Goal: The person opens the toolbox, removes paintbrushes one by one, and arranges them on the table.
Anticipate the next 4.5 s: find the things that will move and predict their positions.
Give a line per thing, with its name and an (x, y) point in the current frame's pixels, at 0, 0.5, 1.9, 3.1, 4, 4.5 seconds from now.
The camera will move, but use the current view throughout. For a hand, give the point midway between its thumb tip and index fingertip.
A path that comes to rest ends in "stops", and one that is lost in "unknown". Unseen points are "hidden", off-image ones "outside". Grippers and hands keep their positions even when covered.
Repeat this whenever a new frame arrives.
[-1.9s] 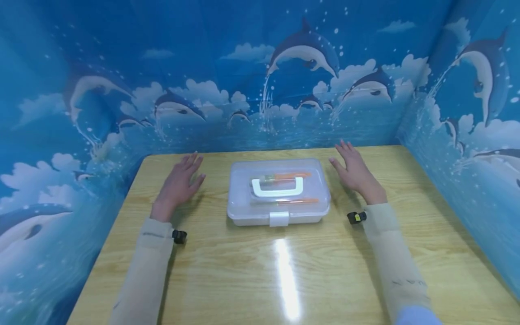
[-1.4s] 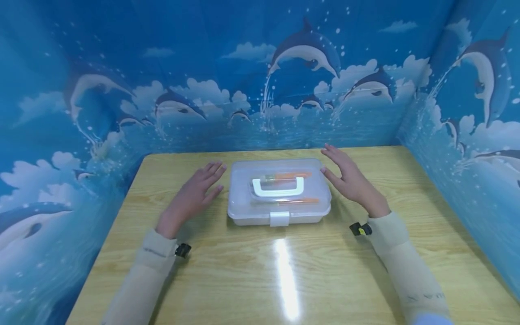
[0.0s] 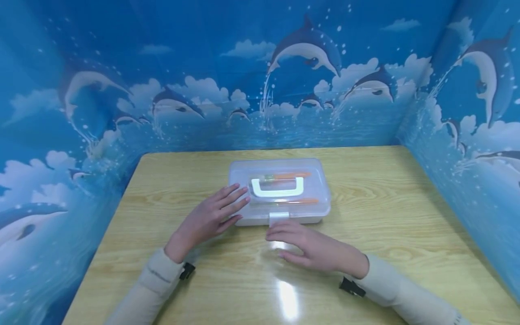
right hand: (271, 248) (270, 255) (281, 233) (281, 223) stops

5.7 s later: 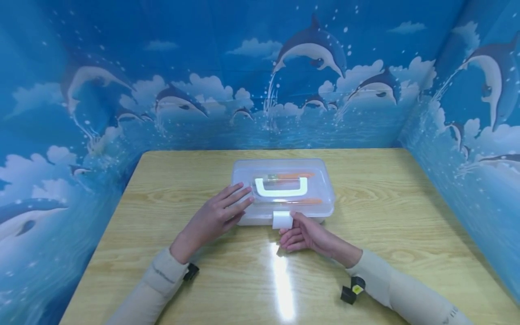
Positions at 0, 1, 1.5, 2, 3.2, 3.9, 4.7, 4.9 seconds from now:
right hand: (285, 224) (288, 233) (288, 234) (288, 233) (288, 232) (292, 231) (315, 205) (318, 202)

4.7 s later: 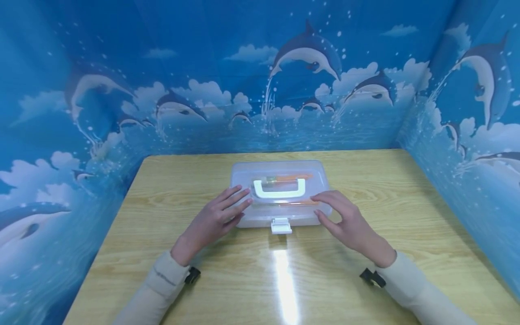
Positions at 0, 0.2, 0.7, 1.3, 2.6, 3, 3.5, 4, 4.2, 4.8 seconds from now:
left hand: (246, 209) (246, 210) (247, 210) (246, 210) (246, 205) (246, 204) (246, 202) (246, 201) (244, 203) (237, 229)
right hand: (312, 206) (315, 203) (319, 201) (316, 203) (315, 203) (316, 204) (317, 202) (316, 200) (316, 196) (316, 190)

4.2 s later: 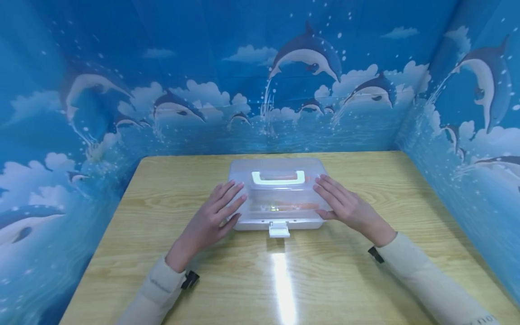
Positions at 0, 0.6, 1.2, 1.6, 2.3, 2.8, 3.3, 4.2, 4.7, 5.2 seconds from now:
translucent plastic toolbox: (278, 194) (278, 194) (279, 193) (279, 192) (278, 191) (277, 188) (278, 185) (276, 182) stops
left hand: (243, 206) (235, 232) (227, 238) (227, 237) (228, 235) (230, 233) stops
right hand: (315, 199) (315, 193) (317, 186) (317, 178) (316, 164) (314, 151) (313, 142) (312, 129) (314, 126) (318, 124)

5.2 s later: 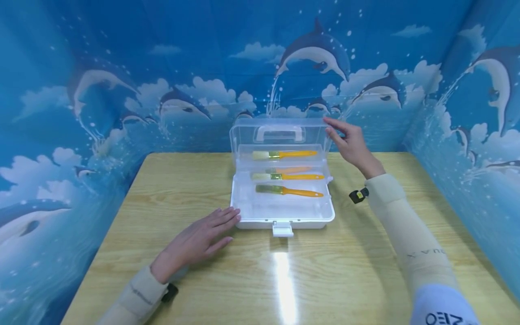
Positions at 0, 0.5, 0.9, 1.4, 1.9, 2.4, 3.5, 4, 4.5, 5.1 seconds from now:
right hand: (325, 123) (323, 121) (322, 122) (318, 122) (314, 125) (314, 133) (312, 145) (312, 146) (315, 152) (325, 170)

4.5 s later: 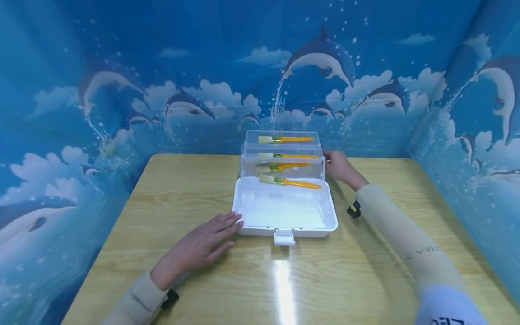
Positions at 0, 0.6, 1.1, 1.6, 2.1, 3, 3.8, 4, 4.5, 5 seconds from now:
right hand: (319, 156) (329, 174) (313, 180) (301, 178) (292, 182) (290, 185) (289, 182) (289, 182) (290, 180) (289, 175)

